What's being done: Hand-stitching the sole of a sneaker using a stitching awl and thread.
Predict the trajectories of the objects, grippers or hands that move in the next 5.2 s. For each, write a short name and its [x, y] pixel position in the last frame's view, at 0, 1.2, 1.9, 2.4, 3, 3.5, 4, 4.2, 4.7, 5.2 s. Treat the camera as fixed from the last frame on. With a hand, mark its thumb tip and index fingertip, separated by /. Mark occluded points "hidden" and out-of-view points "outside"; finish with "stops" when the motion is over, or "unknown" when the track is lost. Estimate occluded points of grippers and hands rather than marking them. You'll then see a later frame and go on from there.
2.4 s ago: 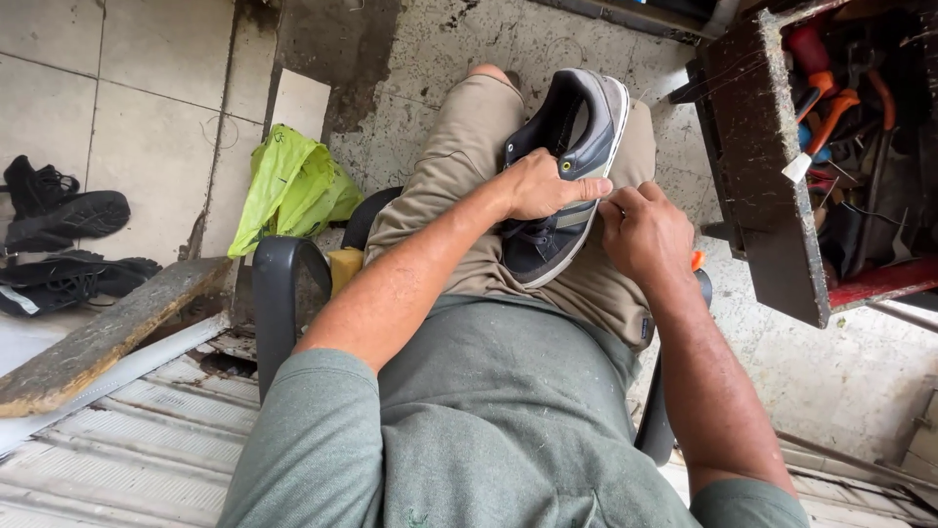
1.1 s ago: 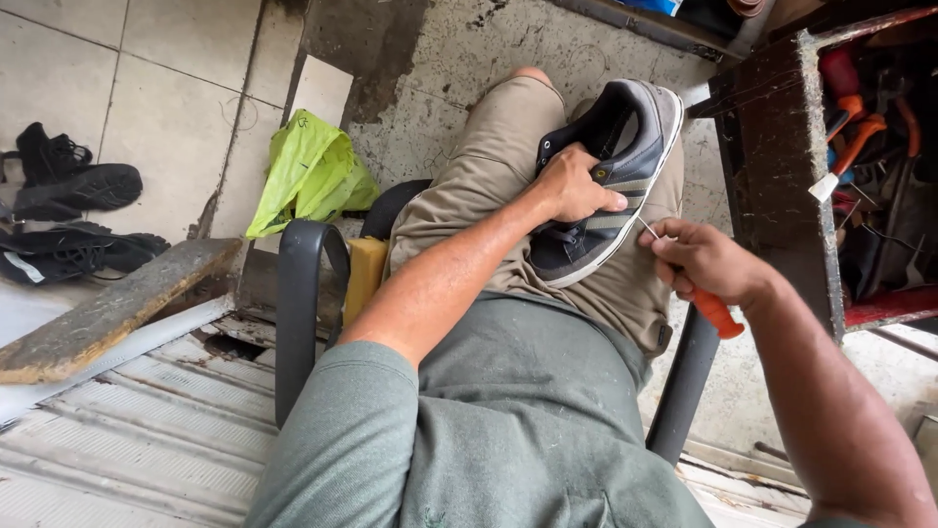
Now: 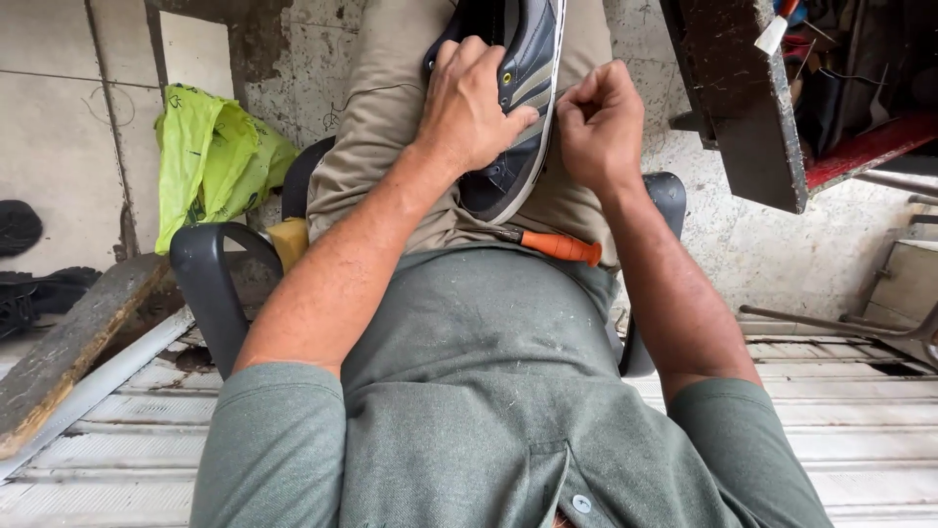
thin dark stitching thread: hidden [585, 132] [616, 155] [573, 109] [570, 116] [566, 117] [586, 124] [595, 147] [577, 112] [576, 112]
left hand: [535, 115]/[498, 69] [536, 119]/[515, 89] [540, 124]/[521, 94] [511, 146]/[488, 120] [434, 113]/[418, 96] [441, 127]/[431, 108] [443, 132]/[429, 118] [444, 128]/[432, 115] [444, 128]/[430, 117] [443, 113]/[423, 104]
right hand: [574, 106]/[583, 102] [588, 166]/[619, 146] [669, 228]/[685, 210] [581, 114]/[597, 125] [654, 89]/[681, 93] [526, 139]/[590, 84] [614, 175]/[605, 181] [638, 188]/[634, 227] [577, 146]/[621, 62] [607, 119]/[613, 129]

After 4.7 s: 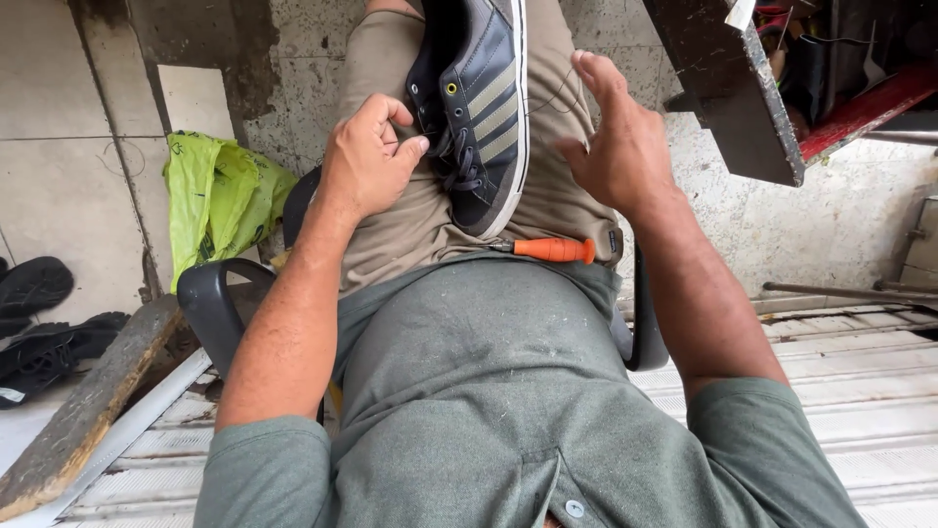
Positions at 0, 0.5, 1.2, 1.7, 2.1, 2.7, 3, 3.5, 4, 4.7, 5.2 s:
thin dark stitching thread: [551, 110] [550, 110] [549, 110] [565, 119] [548, 113] [551, 115] [545, 114] [546, 108] [581, 130] [558, 122] [546, 116]
right hand: [558, 144]/[587, 56] [584, 113]/[592, 122] [572, 125]/[566, 110] [609, 111]/[621, 105] [565, 121]/[584, 95] [574, 106]/[594, 92] [556, 119]/[578, 96] [559, 115]/[579, 104] [651, 149]/[661, 131] [588, 125]/[592, 102] [549, 129]/[573, 112]

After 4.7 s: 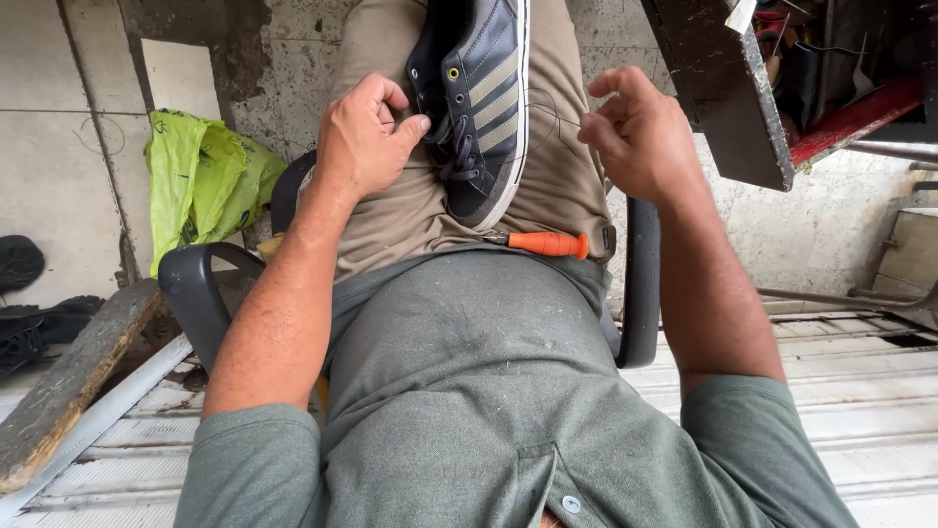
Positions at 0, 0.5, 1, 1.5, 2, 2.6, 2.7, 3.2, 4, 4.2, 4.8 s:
orange-handled stitching awl: [539, 243] [539, 243] [539, 243] [539, 243] [539, 243] [539, 243] [539, 243] [539, 243] [607, 193] [594, 189] [591, 191]
thin dark stitching thread: [557, 114] [545, 107] [543, 112] [553, 107] [539, 107] [344, 113] [345, 108] [559, 136] stops
left hand: [421, 122]/[399, 116] [424, 122]/[400, 123] [165, 107]/[174, 117] [420, 124]/[401, 103] [342, 76]/[364, 115] [228, 56]/[237, 102] [223, 53]/[234, 100] [485, 67]/[447, 20] [492, 129]/[488, 103] [489, 133]/[489, 101] [488, 134]/[494, 96]
right hand: [587, 118]/[592, 95] [548, 120]/[573, 104] [564, 124]/[585, 133] [601, 81]/[623, 78] [496, 130]/[550, 113] [497, 132]/[536, 116] [500, 129]/[538, 114] [555, 143]/[595, 102] [609, 221]/[606, 184] [595, 213]/[596, 173] [592, 214]/[594, 173]

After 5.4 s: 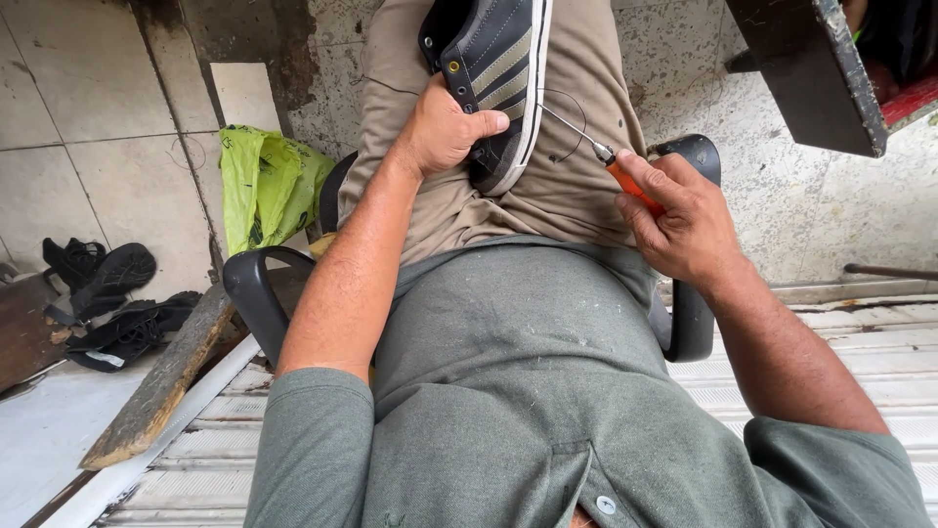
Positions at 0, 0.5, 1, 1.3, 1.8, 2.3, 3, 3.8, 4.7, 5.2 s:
orange-handled stitching awl: [620, 170] [627, 140] [610, 118] [591, 112] [586, 109] [590, 111] [584, 104] [635, 124] [587, 100] [629, 114]
left hand: [509, 120]/[510, 82] [509, 120]/[512, 80] [506, 124]/[509, 85] [505, 118]/[514, 81] [503, 112]/[509, 67] [506, 112]/[509, 63] [506, 111]/[513, 60] [506, 113]/[511, 66] [511, 117]/[518, 86] [508, 106]/[520, 84]
right hand: [627, 198]/[622, 156] [646, 171]/[626, 131] [626, 132]/[613, 113] [638, 141]/[599, 103] [636, 148]/[593, 97] [626, 151]/[595, 101] [617, 142]/[588, 98] [626, 147]/[587, 109] [614, 128]/[594, 99] [631, 143]/[586, 97]

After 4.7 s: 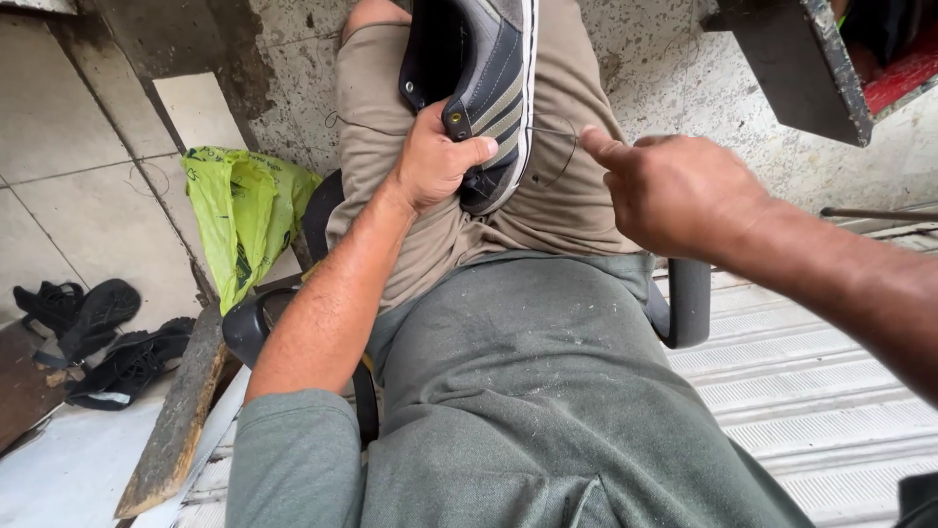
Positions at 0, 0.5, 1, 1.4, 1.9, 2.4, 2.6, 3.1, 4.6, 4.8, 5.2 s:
dark gray striped sneaker: [479, 97] [475, 95] [476, 92] [473, 94] [476, 96] [488, 102] [487, 106] [494, 119] [482, 118] [484, 123] [472, 118]
orange-handled stitching awl: [577, 136] [622, 147] [570, 135] [603, 144] [667, 176] [697, 139] [688, 145] [685, 141] [667, 138] [679, 123] [887, 31]
thin dark stitching thread: [567, 154] [567, 154] [567, 154] [567, 154] hidden hidden hidden hidden hidden hidden [572, 81]
left hand: [497, 146]/[500, 113] [494, 138]/[503, 112] [495, 136]/[500, 108] [494, 136]/[498, 108] [498, 138]/[492, 105] [512, 148]/[494, 108] [519, 146]/[482, 79] [442, 158]/[439, 156] [524, 158]/[494, 125] [539, 149]/[490, 109] [521, 133]/[465, 104]
right hand: [609, 167]/[583, 127] [626, 177]/[575, 127] [601, 172]/[577, 125] [607, 179]/[556, 134] [551, 136]/[559, 136] [558, 135]/[575, 136] [551, 144]/[570, 139] [558, 141]/[572, 139] [546, 137]/[549, 132] [535, 138]/[542, 134] [635, 86]/[695, 60]

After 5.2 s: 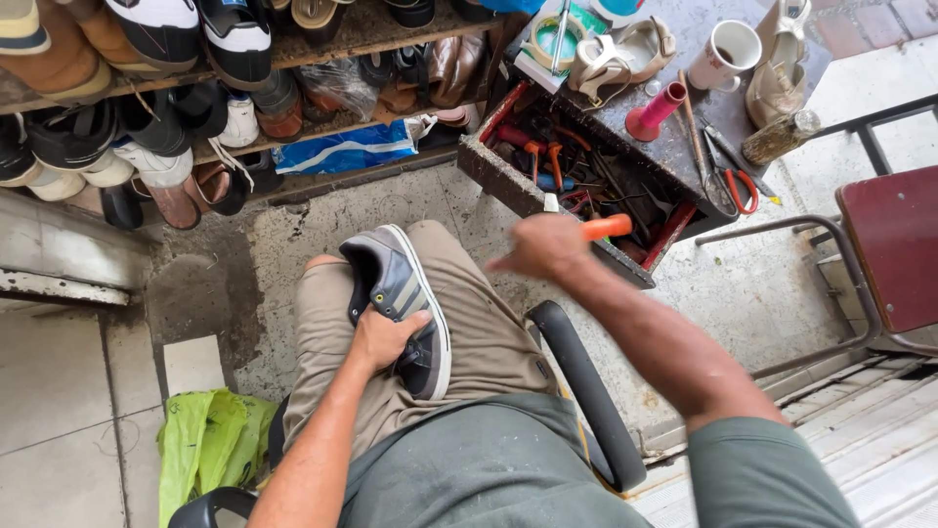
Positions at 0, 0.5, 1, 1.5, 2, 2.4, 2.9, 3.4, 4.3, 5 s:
orange-handled stitching awl: [601, 227] [511, 378] [501, 350] [492, 326] [486, 323] [480, 315] [456, 307] [443, 314] [533, 308] [530, 313]
thin dark stitching thread: [462, 279] [463, 290] [463, 290] [463, 290] [463, 290] [463, 290] [463, 290] [463, 290] [453, 298] [451, 301]
left hand: [433, 309]/[399, 304] [425, 318]/[407, 313] [392, 329]/[371, 311] [381, 308]/[363, 289] [410, 326]/[411, 304] [410, 326]/[411, 306] [414, 327]/[417, 305] [416, 333]/[419, 313] [436, 335]/[409, 290] [428, 325]/[398, 293]
right hand: [492, 271]/[524, 256] [431, 430]/[425, 398] [479, 405]/[476, 392] [501, 338]/[486, 319] [502, 335]/[483, 317] [497, 326]/[482, 312] [486, 302]/[454, 296] [473, 307]/[442, 305] [455, 315]/[461, 315] [452, 314]/[466, 315]

